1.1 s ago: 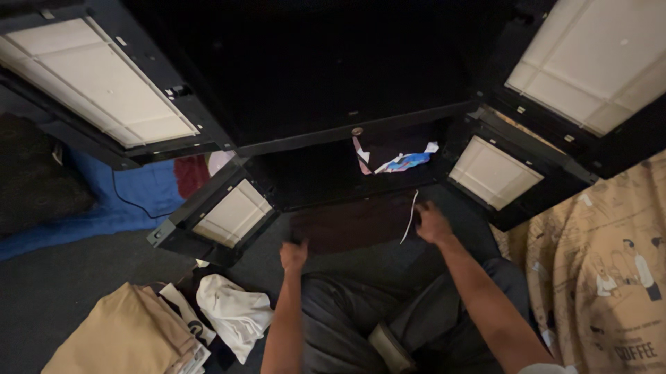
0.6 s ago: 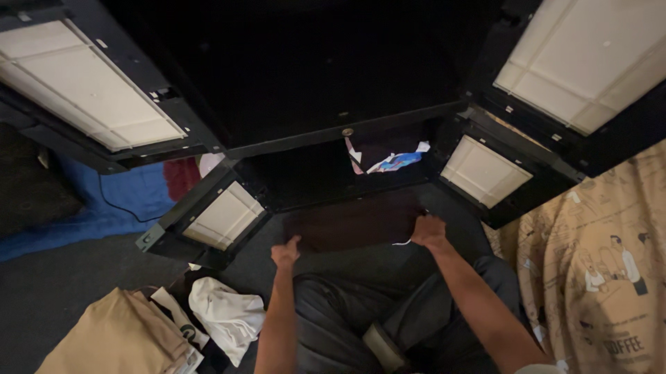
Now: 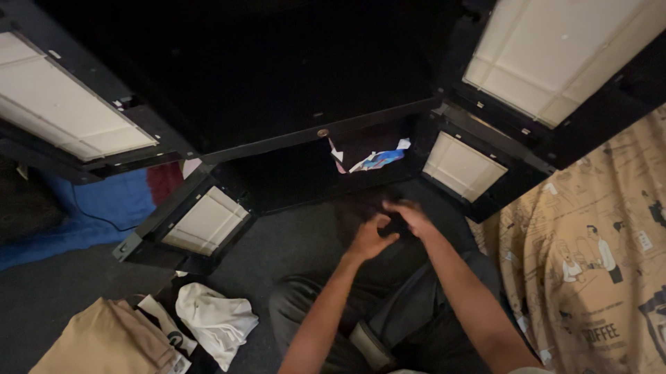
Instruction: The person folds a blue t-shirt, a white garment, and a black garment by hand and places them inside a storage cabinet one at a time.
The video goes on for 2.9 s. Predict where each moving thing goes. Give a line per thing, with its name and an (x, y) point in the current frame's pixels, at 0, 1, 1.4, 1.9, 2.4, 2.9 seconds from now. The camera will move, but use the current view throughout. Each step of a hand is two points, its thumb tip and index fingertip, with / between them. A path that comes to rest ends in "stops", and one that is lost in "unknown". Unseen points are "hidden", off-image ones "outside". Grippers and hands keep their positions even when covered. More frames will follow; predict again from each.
dark maroon garment with white drawstring: (371, 213) (369, 217) (343, 232) (332, 229) (350, 230) (371, 233)
left hand: (395, 231)/(385, 217) (348, 236)/(341, 226) (338, 241)/(327, 204) (335, 243)/(326, 219) (341, 236)/(337, 219) (361, 241)/(357, 224)
right hand: (388, 204)/(389, 203) (383, 218)/(395, 204) (345, 241)/(338, 212) (340, 237)/(323, 211) (398, 192)/(380, 194) (395, 211)/(383, 228)

